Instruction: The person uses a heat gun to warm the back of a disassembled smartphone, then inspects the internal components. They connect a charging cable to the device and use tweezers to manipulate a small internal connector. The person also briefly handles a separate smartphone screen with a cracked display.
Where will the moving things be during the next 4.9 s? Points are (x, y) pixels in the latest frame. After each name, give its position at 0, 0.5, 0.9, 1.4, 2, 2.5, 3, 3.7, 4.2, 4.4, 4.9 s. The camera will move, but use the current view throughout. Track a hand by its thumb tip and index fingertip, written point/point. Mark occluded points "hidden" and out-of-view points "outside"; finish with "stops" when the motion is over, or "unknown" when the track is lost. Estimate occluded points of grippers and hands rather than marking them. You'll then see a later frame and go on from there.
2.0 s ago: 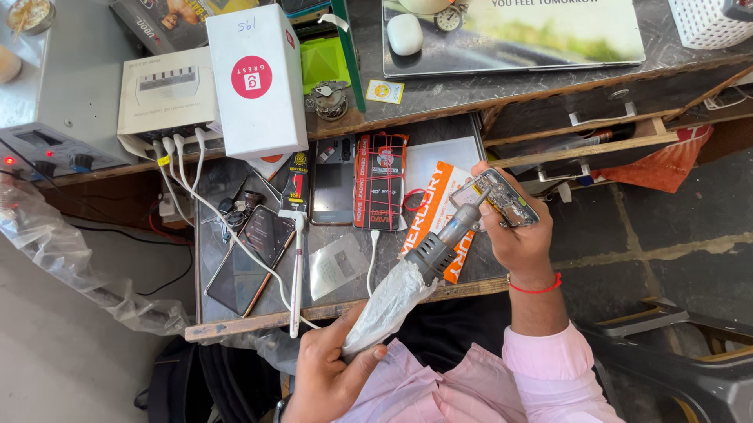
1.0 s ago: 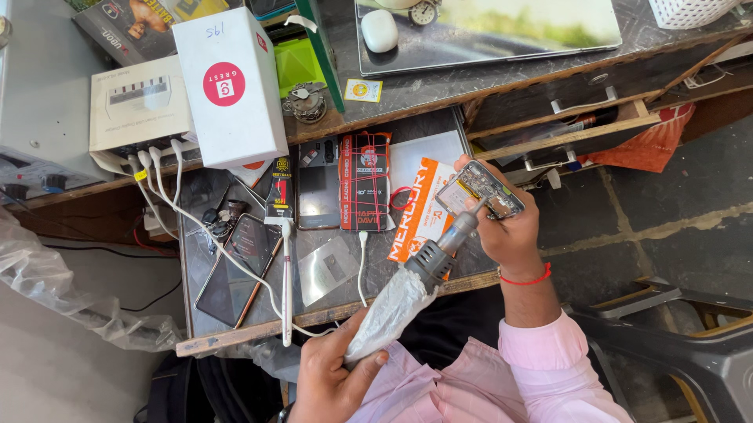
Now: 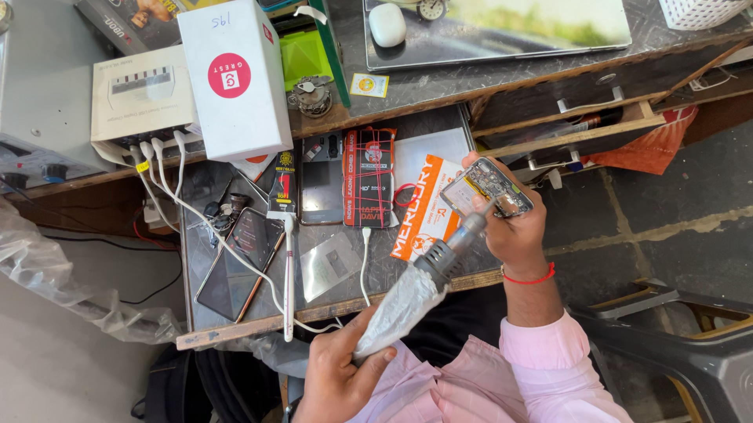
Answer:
plastic-wrapped heat gun: (420, 282) (417, 281) (414, 278) (404, 270) (428, 282) (426, 293) (405, 282) (405, 275) (413, 271) (429, 286) (428, 293)
left hand: (392, 351)/(376, 303) (388, 348)/(374, 300) (389, 345)/(373, 299) (386, 339)/(367, 294) (397, 349)/(383, 300) (390, 362)/(379, 311) (380, 349)/(363, 302) (379, 342)/(363, 294) (387, 343)/(370, 292) (395, 354)/(379, 303) (390, 358)/(377, 308)

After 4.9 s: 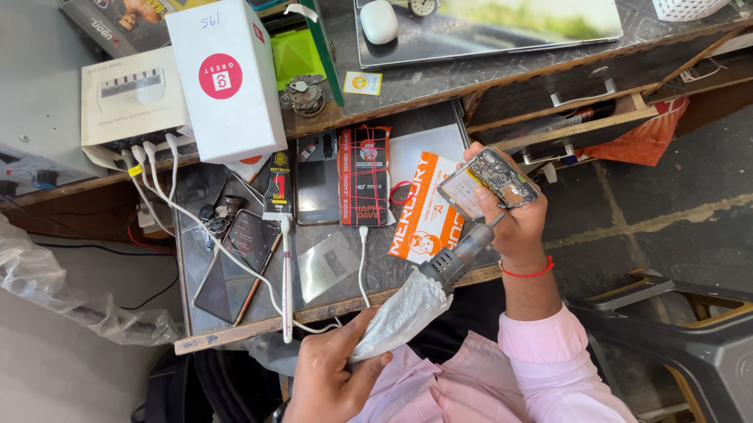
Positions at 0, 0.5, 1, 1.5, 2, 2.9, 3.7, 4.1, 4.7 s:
plastic-wrapped heat gun: (425, 290) (401, 277) (415, 285) (403, 279) (395, 270) (419, 290) (424, 286) (425, 282) (410, 271)
left hand: (388, 357)/(374, 307) (373, 345)/(355, 299) (379, 352)/(365, 304) (372, 347)/(357, 299) (373, 340)/(356, 294) (382, 357)/(367, 309) (387, 356)/(371, 305) (388, 349)/(373, 297) (381, 339)/(364, 293)

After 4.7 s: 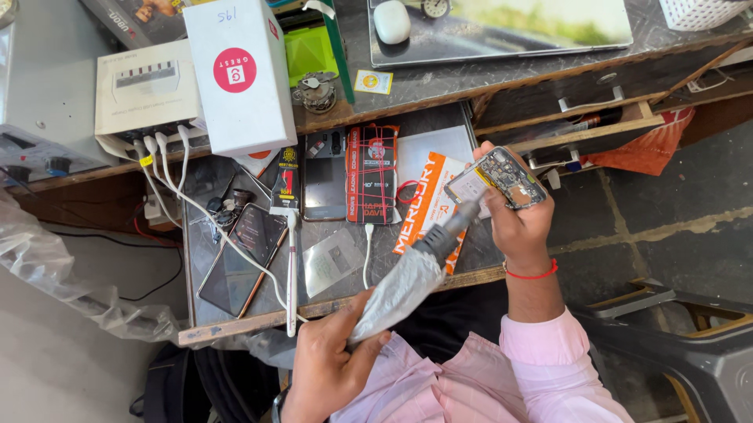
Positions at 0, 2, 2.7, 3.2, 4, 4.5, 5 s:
plastic-wrapped heat gun: (415, 270) (403, 328) (425, 276) (417, 274) outside outside outside
disassembled smartphone with exposed battery: (494, 182) (461, 214) (504, 183) (501, 186) (471, 200) (470, 202) (477, 199)
left hand: (384, 337)/(369, 291) (388, 368)/(376, 314) (394, 335)/(381, 290) (393, 331)/(378, 287) (8, 354)/(3, 344) outside outside
right hand: (486, 186)/(496, 149) (464, 190)/(466, 154) (495, 187)/(501, 150) (492, 190)/(499, 155) (475, 197)/(472, 160) (472, 199)/(470, 167) (477, 196)/(478, 167)

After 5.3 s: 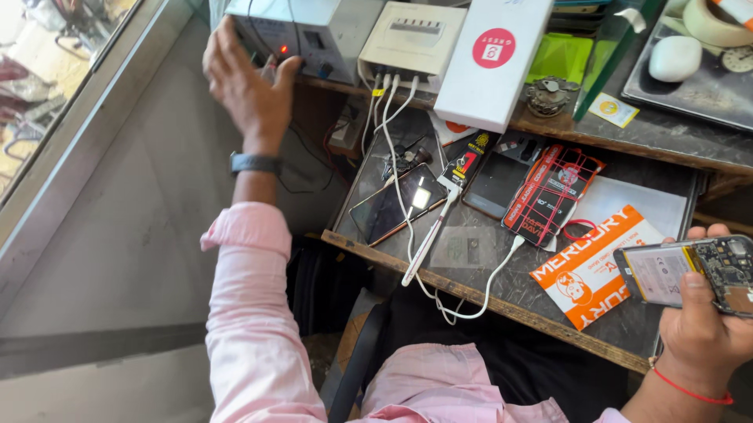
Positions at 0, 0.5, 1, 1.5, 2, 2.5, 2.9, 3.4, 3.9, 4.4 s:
disassembled smartphone with exposed battery: (688, 275) (712, 278) (694, 278) (651, 215) (637, 208) (633, 204) (631, 206) stops
left hand: (295, 60)/(221, 22) (331, 58)/(284, 2) (352, 63)/(303, 12) (637, 227)/(660, 183) (617, 204)/(634, 174) (615, 195)/(636, 171) (615, 194)/(635, 177) (615, 193)/(631, 175) (612, 193)/(623, 180) (609, 194)/(625, 174)
right hand: (691, 272)/(717, 247) (699, 281)/(733, 244) (690, 278)/(702, 239) (646, 213)/(681, 171) (629, 223)/(651, 193) (623, 224)/(642, 198) (621, 223)/(632, 199) (624, 219)/(632, 195) (624, 213)/(636, 189) (622, 214)/(629, 191)

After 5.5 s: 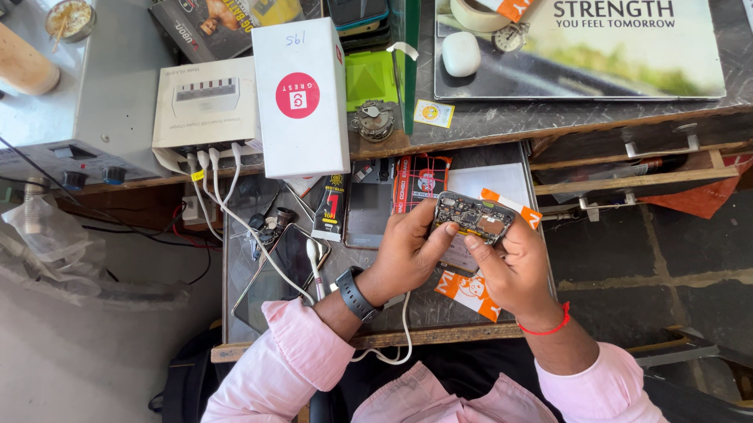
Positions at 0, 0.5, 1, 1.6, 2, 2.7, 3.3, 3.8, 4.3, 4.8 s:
disassembled smartphone with exposed battery: (471, 228) (483, 234) (489, 239) (488, 239) (483, 242) (482, 235) (461, 237) (468, 234) (459, 236) (462, 237)
left hand: (453, 225)/(453, 219) (453, 233)/(463, 204) (457, 243)/(465, 215) (461, 249)/(465, 222) (456, 250)/(461, 218) (455, 246)/(455, 217) (453, 236)/(449, 211) (461, 239)/(457, 214) (454, 231)/(449, 212) (455, 233)/(451, 210)
right hand: (470, 240)/(468, 212) (472, 247)/(500, 200) (475, 249)/(502, 216) (474, 247)/(498, 221) (470, 254)/(492, 223) (470, 246)/(490, 216) (468, 237)/(477, 192) (476, 235)/(485, 199) (479, 241)/(476, 189) (484, 231)/(480, 192)

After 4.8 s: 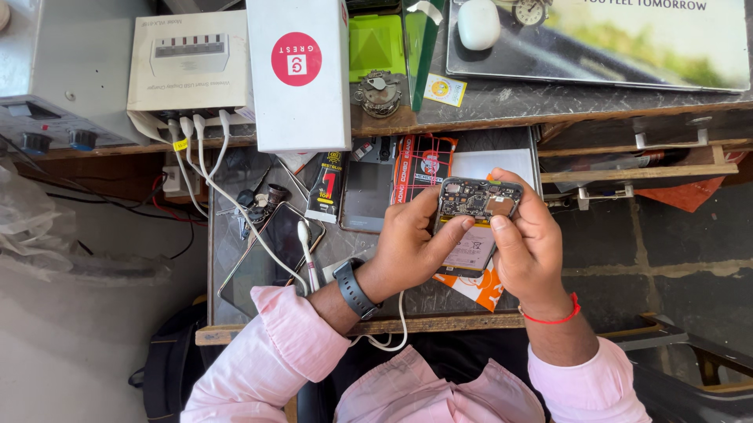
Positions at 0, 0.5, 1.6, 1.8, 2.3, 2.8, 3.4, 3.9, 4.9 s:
disassembled smartphone with exposed battery: (473, 224) (475, 223) (477, 222) (479, 221) (481, 218) (473, 225) (464, 214) (501, 185) (487, 206)
white charging cable with yellow tag: (189, 186) (189, 186) (189, 186) (189, 186) (189, 186) (189, 186) (189, 186) (189, 186) (162, 228)
left hand: (468, 220)/(464, 196) (470, 223)/(465, 197) (470, 220)/(464, 191) (471, 221)/(466, 191) (474, 225)/(468, 197) (470, 219)/(462, 192) (456, 196)/(463, 171) (328, 163)/(355, 143) (191, 285)/(187, 287)
right hand: (497, 219)/(495, 177) (500, 223)/(493, 182) (498, 224)/(501, 168) (498, 224)/(501, 168) (497, 222)/(502, 174) (495, 229)/(493, 173) (481, 223)/(478, 172) (510, 198)/(503, 163) (482, 212)/(488, 187)

